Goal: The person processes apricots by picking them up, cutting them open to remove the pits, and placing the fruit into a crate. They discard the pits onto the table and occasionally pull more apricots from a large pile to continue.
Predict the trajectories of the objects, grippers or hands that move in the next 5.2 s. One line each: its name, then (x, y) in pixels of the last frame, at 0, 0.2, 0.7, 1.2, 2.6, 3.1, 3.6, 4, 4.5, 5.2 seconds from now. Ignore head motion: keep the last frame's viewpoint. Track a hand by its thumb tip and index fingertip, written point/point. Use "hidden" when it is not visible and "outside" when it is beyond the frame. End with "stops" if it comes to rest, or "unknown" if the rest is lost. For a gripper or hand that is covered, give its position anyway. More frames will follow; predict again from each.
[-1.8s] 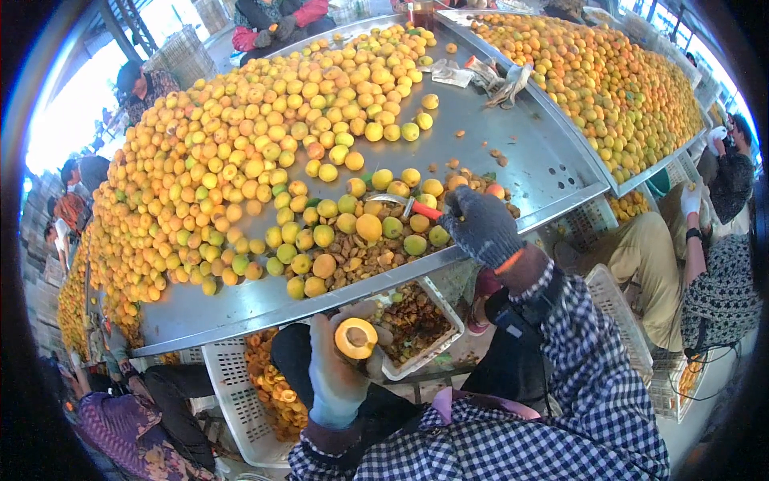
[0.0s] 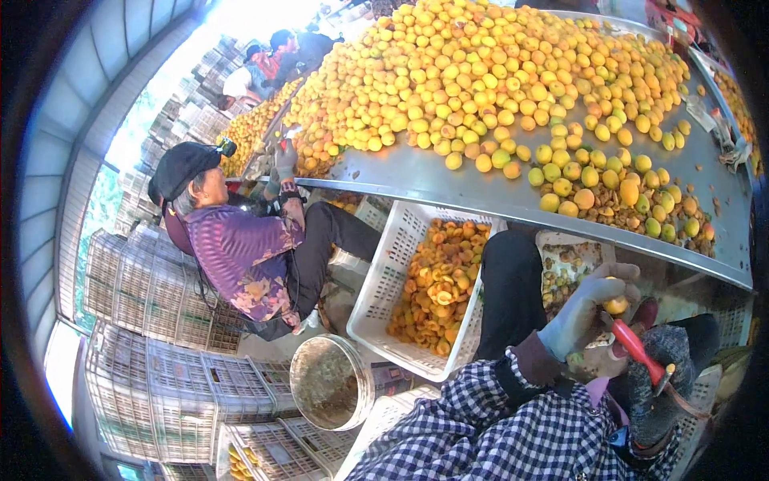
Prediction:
red-handled curved pitting knife: (643, 357) (643, 365) (698, 340) (711, 348) (690, 135) (683, 147) (702, 140) (669, 181) (712, 172) (706, 220)
apricot half: (615, 301) (618, 293) (605, 307) (617, 315) (624, 170) (619, 189) (612, 173) (616, 181) hidden hidden
left hand: (616, 282)/(632, 272) (613, 270)/(625, 262) (596, 242)/(624, 284) (625, 268)/(629, 291) (637, 162)/(628, 156) (634, 195)/(633, 188) (601, 137)/(617, 166) (611, 147)/(622, 172) (634, 201)/(611, 186) (637, 210)/(625, 189)
right hand: (635, 377)/(655, 358) (632, 367)/(646, 347) (663, 367)/(682, 348) (647, 383)/(671, 358) (668, 180)/(665, 174) (658, 177)/(655, 181) (660, 187)/(666, 175) (629, 232)/(634, 208) (684, 194)/(690, 193) (685, 212)/(691, 209)

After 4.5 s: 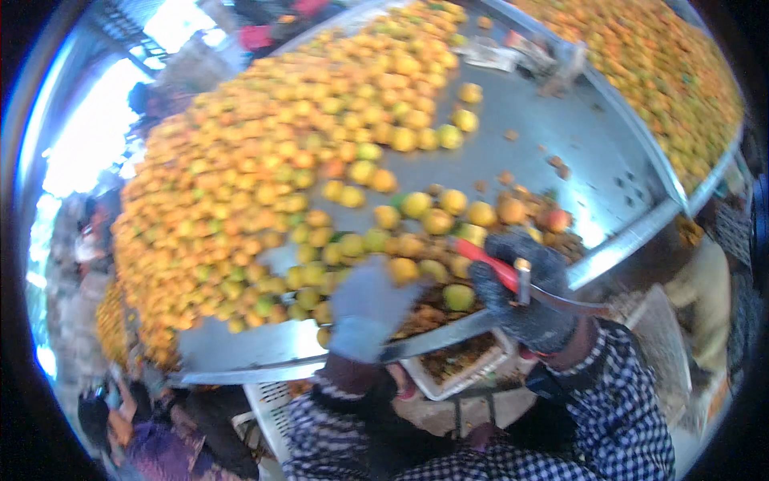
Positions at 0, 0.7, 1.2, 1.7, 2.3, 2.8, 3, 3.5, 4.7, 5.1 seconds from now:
red-handled curved pitting knife: (507, 274) (529, 274) (541, 259) outside (509, 452) (505, 468) (496, 466) (458, 452) (462, 464) (470, 455)
yellow-orange apricot: hidden hidden (245, 394) (311, 467) (446, 475) (470, 458) (467, 465) (431, 458) (426, 477) (429, 467)
left hand: (423, 278)/(387, 272) (433, 284)/(409, 259) (252, 392)/(230, 384) outside/(301, 441) (460, 475)/(468, 438) (450, 445)/(482, 432) (449, 452)/(485, 436) (393, 448)/(435, 432) outside/(394, 416) outside/(406, 422)
right hand: (479, 268)/(491, 258) (501, 263)/(509, 253) (520, 265)/(526, 256) outside (488, 478)/(487, 460) outside/(504, 463) outside/(499, 463) (443, 474)/(469, 451) outside/(470, 463) outside/(447, 460)

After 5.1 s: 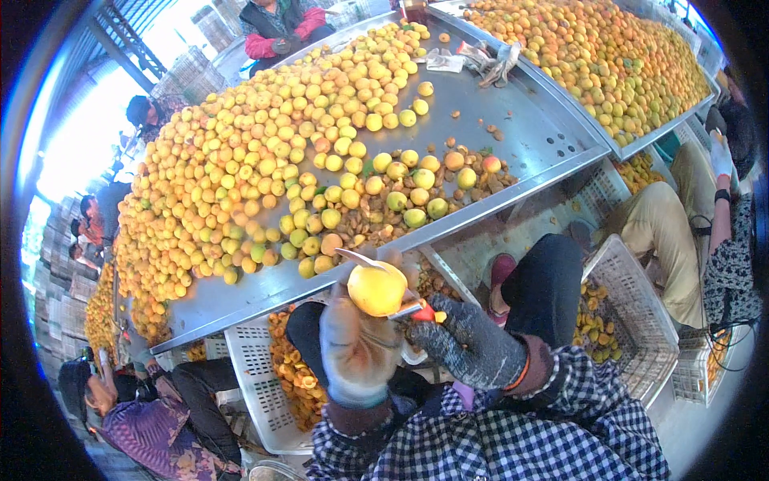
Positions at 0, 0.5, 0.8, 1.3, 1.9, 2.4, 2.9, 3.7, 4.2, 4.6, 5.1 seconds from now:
red-handled curved pitting knife: (421, 311) (425, 308) (421, 295) (386, 237) (374, 215) (377, 208) (393, 177) (417, 178) (419, 182) (390, 208) (407, 181)
yellow-orange apricot: (377, 289) (380, 312) (367, 284) (339, 218) (335, 200) (330, 210) (354, 201) (346, 211) (348, 218) (352, 210) (352, 222)
left hand: (332, 312)/(359, 253) (357, 306)/(384, 281) (325, 299)/(356, 260) (311, 221)/(345, 204) (356, 191)/(343, 186) (322, 206)/(342, 195) (355, 199)/(358, 186) (359, 200)/(355, 190) (361, 205)/(352, 204) (347, 195)/(352, 199) (368, 218)/(354, 201)
right hand: (412, 343)/(402, 324) (428, 340)/(415, 325) (423, 322)/(409, 312) (385, 263)/(398, 243) (366, 227)/(383, 219) (374, 223)/(388, 216) (386, 194)/(400, 183) (392, 192)/(388, 174) (391, 181)/(388, 185) (367, 200)/(369, 195) (378, 182)/(379, 189)

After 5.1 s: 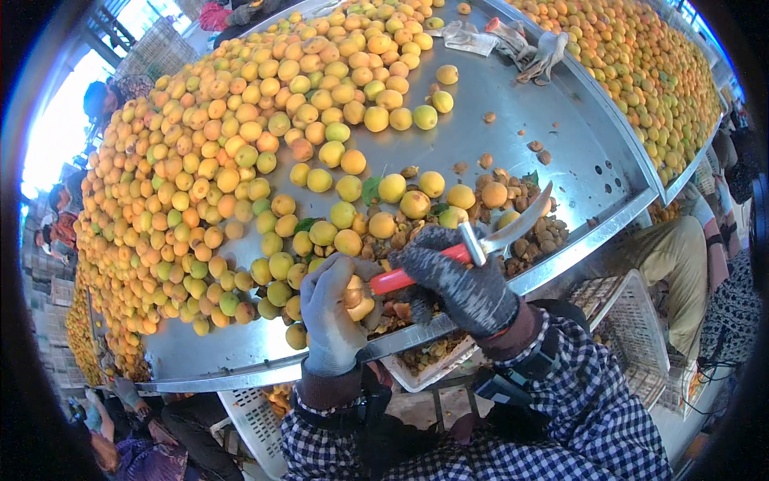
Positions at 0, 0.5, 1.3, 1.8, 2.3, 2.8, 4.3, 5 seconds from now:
red-handled curved pitting knife: (451, 257) (416, 332) (489, 258) (505, 296) (505, 380) (506, 338) (491, 471) (455, 454)
yellow-orange apricot: (357, 298) (336, 280) (337, 329) (340, 368) (256, 448) hidden hidden hidden
yellow-orange apricot: hidden hidden hidden hidden hidden hidden (458, 474) (436, 476)
left hand: (379, 291)/(358, 264) (294, 253)/(336, 258) (397, 275)/(356, 271) (367, 373)/(339, 343) (261, 453)/(251, 436) (250, 332)/(220, 314) (445, 471)/(468, 445) (402, 478)/(437, 447)
right hand: (405, 259)/(402, 262) (386, 327)/(380, 295) (460, 255)/(482, 248) (467, 315)/(477, 292) (492, 402)/(491, 382) (486, 358)/(487, 338) outside/(484, 465) (446, 476)/(456, 452)

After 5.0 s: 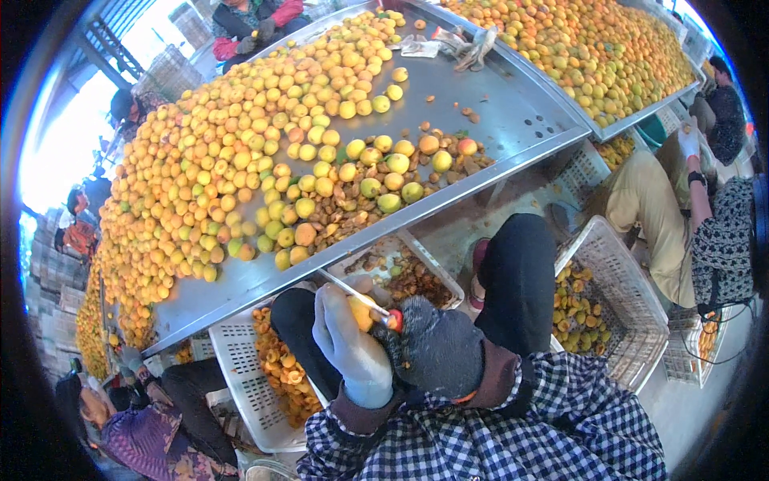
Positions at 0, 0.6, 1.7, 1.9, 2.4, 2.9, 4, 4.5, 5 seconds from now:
red-handled curved pitting knife: (389, 319) (393, 340) (404, 298) (397, 279) (338, 239) (385, 195) (358, 171) (343, 213) (401, 155)
yellow-orange apricot: (359, 313) (329, 309) (351, 296) (357, 271) (299, 224) (354, 187) (340, 182) (321, 189) (326, 185)
left hand: (324, 291)/(361, 284) (268, 309)/(305, 256) (319, 290)/(347, 258) (310, 267)/(329, 254) (323, 208)/(316, 200) (355, 186)/(351, 176) (345, 194)/(348, 179) (306, 180)/(335, 178) (302, 168)/(330, 168)
right hand: (382, 343)/(393, 321) (386, 368)/(392, 346) (405, 328)/(390, 316) (394, 318)/(380, 299) (358, 265)/(351, 235) (388, 214)/(385, 201) (346, 192)/(345, 180) (340, 224)/(345, 201) (376, 166)/(377, 147)

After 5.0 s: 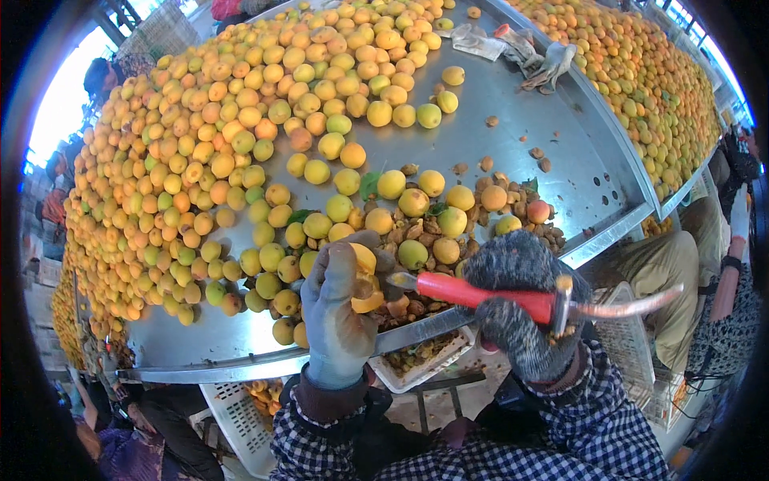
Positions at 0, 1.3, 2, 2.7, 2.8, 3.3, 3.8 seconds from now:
red-handled curved pitting knife: (523, 303) (465, 294) (373, 342) (345, 348) (344, 344) (392, 294) (440, 205)
yellow-orange apricot: (364, 277) (363, 287) (321, 248) (276, 270) (255, 273) (158, 396) (165, 445)
left hand: (325, 248)/(367, 240) (329, 252)/(364, 260) (295, 228)/(316, 234) (241, 258)/(266, 258) (223, 267)/(246, 265) (141, 398)/(153, 393) (154, 444)/(163, 441)
right hand: (477, 309)/(479, 265) (424, 300)/(411, 286) (362, 351)/(356, 309) (342, 357)/(322, 312) (337, 361)/(320, 318) (397, 307)/(395, 281) (457, 237)/(461, 204)

